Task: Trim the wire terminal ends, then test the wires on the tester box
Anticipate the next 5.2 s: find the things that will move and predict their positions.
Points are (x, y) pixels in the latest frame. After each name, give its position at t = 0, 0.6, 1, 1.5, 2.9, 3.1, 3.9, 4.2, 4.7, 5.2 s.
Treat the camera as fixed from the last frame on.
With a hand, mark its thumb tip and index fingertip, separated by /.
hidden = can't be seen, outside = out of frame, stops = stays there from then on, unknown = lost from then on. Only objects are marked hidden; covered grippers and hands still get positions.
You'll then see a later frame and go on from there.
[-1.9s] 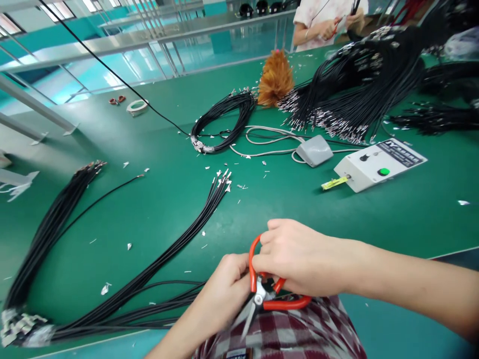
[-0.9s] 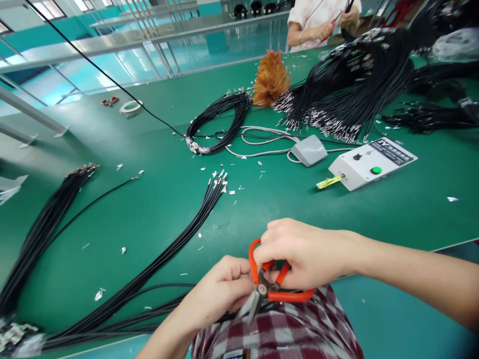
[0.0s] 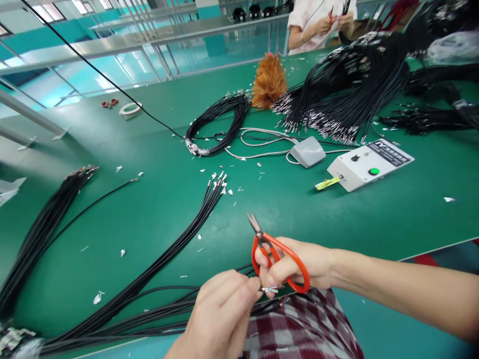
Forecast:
red-handled scissors: (271, 253) (277, 244) (278, 240) (274, 239) (269, 238) (269, 243) (261, 228) (259, 230) (255, 247) (258, 249)
black cable with stripped end: (262, 289) (244, 259) (247, 257) (241, 253) (239, 251) (239, 250) (233, 259) (226, 250) stops
left hand: (252, 296)/(268, 297) (248, 264)/(247, 280) (247, 267)/(252, 273) (242, 251)/(245, 268) (243, 249)/(239, 263) (243, 249)/(240, 263) (241, 258)/(238, 267) (229, 250)/(233, 262) stops
right hand: (271, 290)/(265, 269) (250, 263)/(263, 250) (248, 253)/(264, 244) (242, 253)/(259, 241) (243, 249)/(255, 243) (244, 249)/(252, 246) (230, 243)/(246, 237) (236, 240)/(247, 241) (246, 245)/(262, 245) (248, 246)/(265, 248)

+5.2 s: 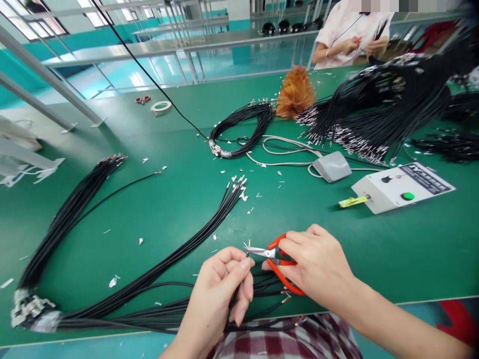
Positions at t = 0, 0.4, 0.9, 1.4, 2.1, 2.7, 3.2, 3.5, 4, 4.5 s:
red-handled scissors: (277, 258) (277, 258) (294, 250) (277, 256) (279, 259) (299, 243) (289, 235) (288, 239) (285, 249) (282, 250)
left hand: (254, 256)/(250, 269) (254, 257)/(251, 269) (256, 255)/(250, 267) (258, 256)/(249, 266) (258, 259)/(253, 270) (257, 258)/(249, 268) (259, 259)/(252, 268) (260, 259)/(252, 270) (253, 257)/(248, 236) (245, 250)/(247, 234)
right hand: (268, 253)/(283, 259) (273, 253)/(285, 258) (271, 254)/(288, 255) (268, 257)/(280, 256) (268, 263)/(289, 259) (271, 253)/(285, 259) (259, 246)/(273, 243) (257, 248)/(271, 243) (257, 247)/(271, 251) (265, 253)/(278, 251)

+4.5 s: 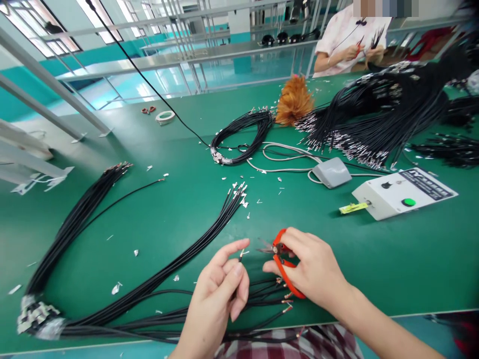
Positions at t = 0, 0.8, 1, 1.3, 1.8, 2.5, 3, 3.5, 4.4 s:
red-handled scissors: (281, 257) (272, 265) (294, 253) (300, 248) (302, 254) (276, 258) (273, 260) (273, 258) (285, 258)
black cable with stripped end: (240, 260) (242, 262) (250, 266) (262, 270) (262, 270) (247, 260) (245, 259) (245, 258) (255, 255)
left hand: (244, 258)/(246, 241) (245, 260)/(247, 243) (253, 264)/(249, 255) (261, 276)/(263, 278) (263, 274)/(267, 277) (255, 262)/(256, 272) (252, 260)/(255, 268) (252, 262)/(254, 272) (261, 257)/(257, 271)
right hand: (265, 261)/(278, 258) (259, 267)/(280, 273) (269, 256)/(278, 269) (267, 257)/(284, 253) (268, 259)/(283, 256) (264, 259)/(279, 257) (267, 255)/(281, 259) (262, 260)/(277, 257) (276, 258)/(290, 257)

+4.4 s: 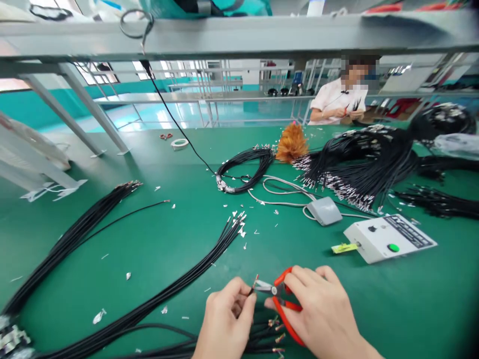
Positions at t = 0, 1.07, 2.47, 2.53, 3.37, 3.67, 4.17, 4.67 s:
red-handled scissors: (281, 296) (311, 272) (288, 278) (288, 278) (292, 289) (289, 286) (276, 308) (285, 312)
left hand: (256, 293)/(252, 309) (268, 319)/(262, 326) (255, 286)/(257, 297) (253, 287)/(257, 295) (253, 293)/(262, 297) (259, 288)/(256, 294) (254, 282)/(251, 287) (256, 285)/(252, 295)
right hand: (272, 294)/(286, 295) (294, 262)/(295, 286) (270, 280)/(271, 279) (270, 279)/(272, 278) (263, 287)/(274, 287) (260, 280)/(272, 284) (253, 319)/(281, 317) (260, 317)/(287, 323)

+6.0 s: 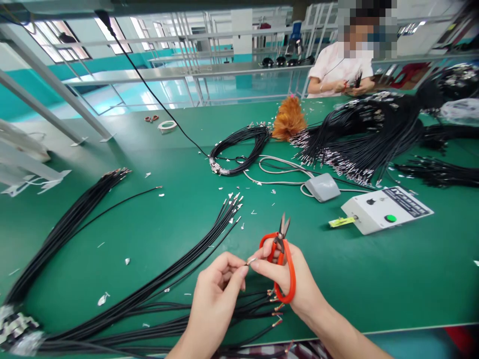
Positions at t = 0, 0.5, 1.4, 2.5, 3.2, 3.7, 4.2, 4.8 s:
red-handled scissors: (281, 253) (289, 263) (280, 282) (280, 253) (279, 251) (280, 286) (277, 286) (273, 285)
black cable with stripped end: (246, 264) (244, 257) (249, 263) (247, 264) (247, 262) (239, 255) (245, 259) (235, 256)
left hand: (249, 265)/(247, 276) (248, 261)/(250, 264) (254, 267)/(252, 276) (252, 270)/(252, 277) (250, 267)/(250, 276) (244, 256)/(240, 264) (249, 262)/(246, 269) (240, 262)/(239, 267)
right hand: (251, 264)/(266, 258) (262, 266)/(273, 267) (256, 293)/(285, 299) (250, 263)/(265, 258) (253, 264)/(265, 256) (260, 293)/(281, 289) unknown

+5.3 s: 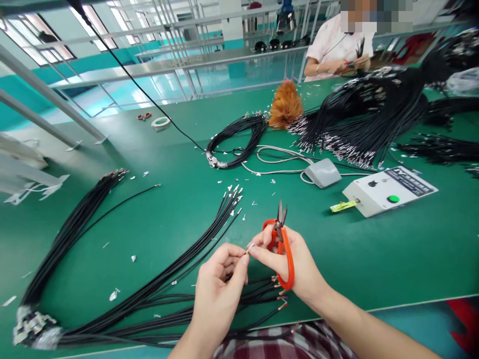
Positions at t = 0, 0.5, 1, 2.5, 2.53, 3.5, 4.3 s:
red-handled scissors: (281, 241) (278, 245) (274, 248) (270, 286) (270, 284) (278, 291) (289, 276)
black cable with stripped end: (246, 251) (244, 255) (244, 253) hidden hidden hidden (273, 299)
left hand: (252, 255)/(250, 265) (248, 253)/(248, 267) (245, 259)/(249, 261) (272, 288)/(278, 302) (272, 288)/(277, 303) unknown
right hand: (248, 250)/(266, 247) (249, 253)/(265, 249) (252, 251)/(261, 247) (273, 287)/(277, 286) (275, 289)/(276, 286) (284, 289)/(280, 293) (284, 304)/(281, 290)

